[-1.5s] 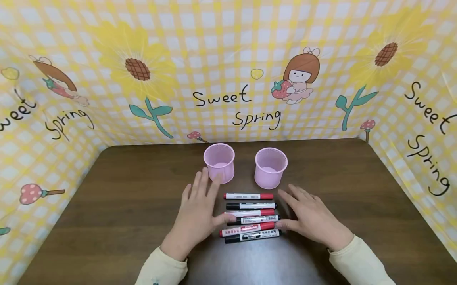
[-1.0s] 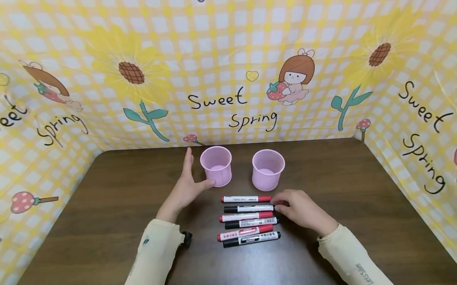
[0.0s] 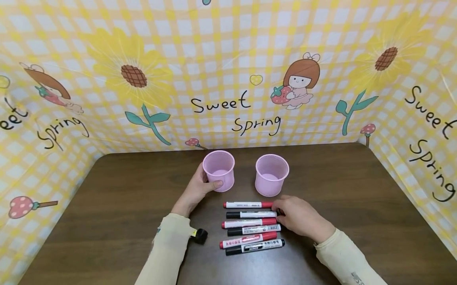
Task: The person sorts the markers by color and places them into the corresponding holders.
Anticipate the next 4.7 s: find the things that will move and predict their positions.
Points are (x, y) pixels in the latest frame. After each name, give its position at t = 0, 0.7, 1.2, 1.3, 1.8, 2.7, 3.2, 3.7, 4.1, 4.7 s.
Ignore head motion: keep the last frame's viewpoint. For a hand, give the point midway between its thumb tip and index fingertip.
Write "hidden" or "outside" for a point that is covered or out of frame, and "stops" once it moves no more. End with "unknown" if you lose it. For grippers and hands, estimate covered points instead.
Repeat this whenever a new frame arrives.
black-capped white marker: (251, 215) (256, 214) (260, 209) (263, 208) (273, 197) (231, 151) (216, 158) (213, 163) stops
right hand: (267, 214) (271, 213) (270, 202) (269, 198) (269, 188) (226, 139) (207, 147) (202, 154) stops

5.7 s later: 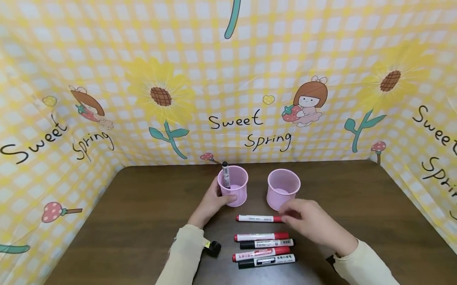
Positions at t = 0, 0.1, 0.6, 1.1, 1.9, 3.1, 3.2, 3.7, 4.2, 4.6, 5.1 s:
black-capped white marker: (266, 244) (266, 244) (266, 246) (269, 247) (280, 243) (295, 217) (294, 210) (269, 179) (241, 165) (234, 172) (233, 174)
right hand: (272, 217) (278, 225) (284, 242) (287, 245) (294, 238) (295, 205) (294, 197) (266, 167) (233, 153) (225, 161) (223, 165)

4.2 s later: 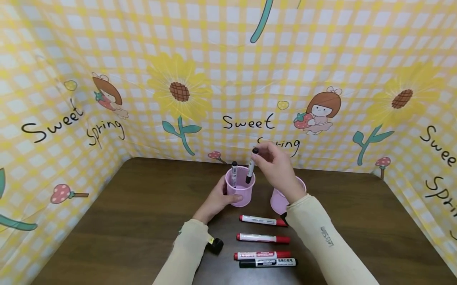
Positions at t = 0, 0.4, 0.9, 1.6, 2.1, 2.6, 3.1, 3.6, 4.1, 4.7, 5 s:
black-capped white marker: (251, 165) (243, 172) (241, 175) stops
black-capped marker with bold label: (268, 263) (268, 263) (268, 263) (268, 263) (268, 263) (268, 263) (268, 263) (268, 263) (275, 263) (276, 268) (274, 270)
right hand: (246, 153) (236, 160) (233, 164) (233, 164) (233, 165) (241, 159) (258, 204) (283, 256) (293, 259) (291, 261) (290, 267)

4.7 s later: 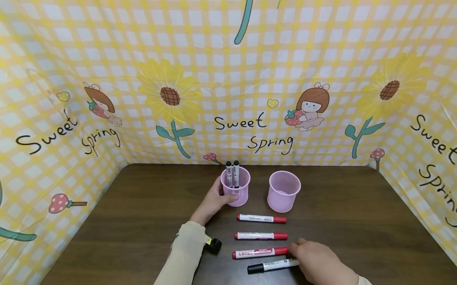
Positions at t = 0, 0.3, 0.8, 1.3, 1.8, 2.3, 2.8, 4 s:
black-capped marker with bold label: (275, 266) (273, 267) (282, 266) (281, 214) (257, 165) (246, 169) (244, 173) (243, 174)
right hand: (288, 257) (287, 264) (284, 254) (272, 201) (252, 156) (239, 158) (236, 166) (234, 165)

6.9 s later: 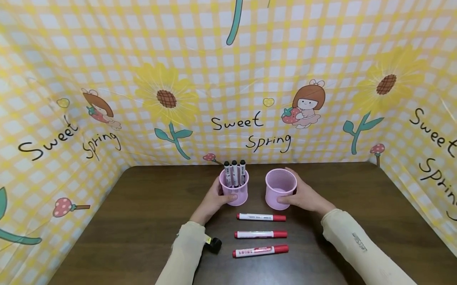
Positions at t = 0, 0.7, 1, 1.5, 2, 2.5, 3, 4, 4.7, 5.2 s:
red-capped white marker: (261, 217) (261, 217) (261, 217) (261, 217) (261, 216) (261, 217) (255, 213) (246, 206) (273, 171) (285, 172)
left hand: (225, 181) (225, 181) (220, 183) (213, 200) (235, 212) (236, 215) (233, 209) (240, 196) (265, 158) (280, 162)

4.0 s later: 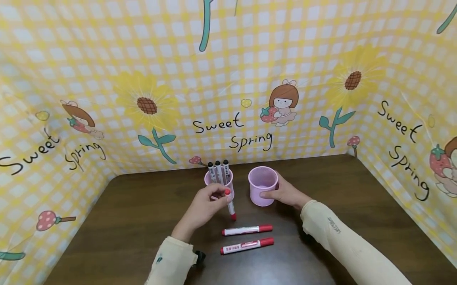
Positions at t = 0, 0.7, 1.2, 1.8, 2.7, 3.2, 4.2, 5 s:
red-capped white marker: (231, 204) (254, 168) (267, 168) (268, 175) stops
left hand: (224, 195) (243, 156) (260, 159) (263, 166) (263, 163) (264, 162) (264, 164) (252, 161)

